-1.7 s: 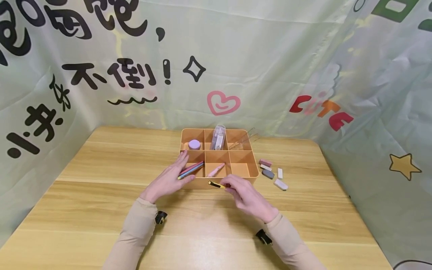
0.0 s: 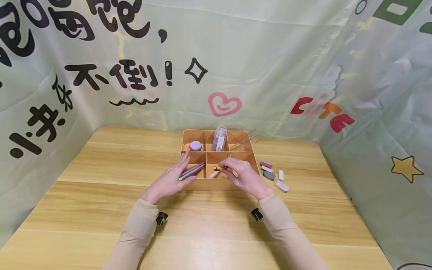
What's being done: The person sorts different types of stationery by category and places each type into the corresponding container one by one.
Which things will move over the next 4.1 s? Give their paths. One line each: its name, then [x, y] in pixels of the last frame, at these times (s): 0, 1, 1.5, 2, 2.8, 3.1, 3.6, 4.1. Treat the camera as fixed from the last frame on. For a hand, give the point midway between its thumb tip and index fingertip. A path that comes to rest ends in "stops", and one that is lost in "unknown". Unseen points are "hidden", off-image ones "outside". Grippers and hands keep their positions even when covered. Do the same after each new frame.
yellow and black utility knife: [221, 169] [215, 177] stops
right hand: [224, 171] [225, 175] [246, 171] [268, 166] [286, 177] [285, 184] [287, 188] [286, 190]

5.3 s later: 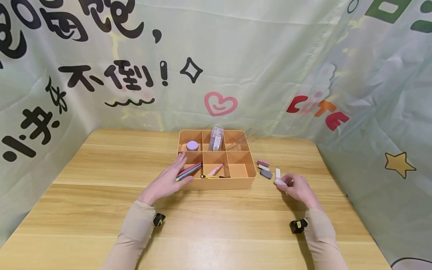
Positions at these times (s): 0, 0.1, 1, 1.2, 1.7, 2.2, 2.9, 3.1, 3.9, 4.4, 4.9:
pale lilac rounded eraser: [280, 182] [280, 182] [280, 174] [279, 171] [274, 166] [264, 161] [247, 157] [241, 160] [236, 167] [235, 170] [235, 171]
right hand: [284, 186] [284, 186] [284, 175] [283, 172] [278, 167] [266, 162] [250, 159] [245, 161] [239, 170] stops

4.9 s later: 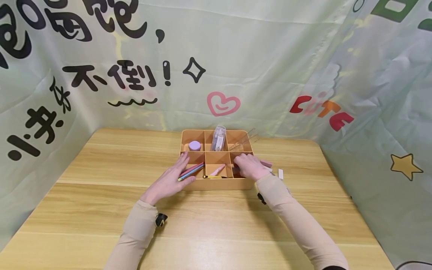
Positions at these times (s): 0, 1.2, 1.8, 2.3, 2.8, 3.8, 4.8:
right hand: [244, 168] [244, 162] [264, 158] [284, 162] [288, 166] [284, 170] [284, 172]

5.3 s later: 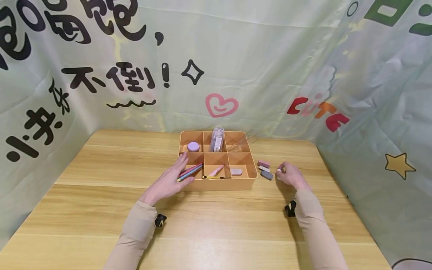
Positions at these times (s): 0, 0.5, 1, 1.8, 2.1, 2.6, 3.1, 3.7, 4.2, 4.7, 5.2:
small white eraser: [279, 172] [281, 172] [282, 171] [279, 170] [277, 166] [267, 161] [255, 160] [242, 162] [239, 163] [236, 167] [234, 167]
right hand: [283, 173] [284, 173] [285, 173] [283, 171] [282, 166] [271, 162] [259, 162] [246, 162] [240, 165] [239, 169] [242, 170]

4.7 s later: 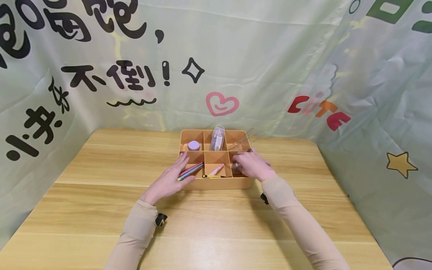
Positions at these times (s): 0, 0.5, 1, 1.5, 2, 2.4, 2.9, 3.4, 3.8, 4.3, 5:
right hand: [240, 168] [242, 169] [243, 169] [239, 167] [249, 158] [270, 154] [275, 163] [271, 161] stops

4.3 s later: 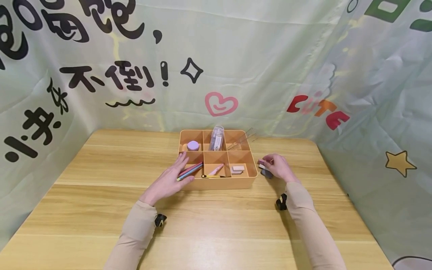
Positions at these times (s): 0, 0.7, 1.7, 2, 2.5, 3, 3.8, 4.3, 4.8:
dark pink eraser: [263, 162] [264, 161] [266, 153] [265, 151] [262, 146] [250, 149] [238, 159] [238, 162] [236, 165]
right hand: [268, 161] [268, 161] [270, 153] [270, 151] [266, 148] [256, 151] [243, 162] [240, 164] [240, 167]

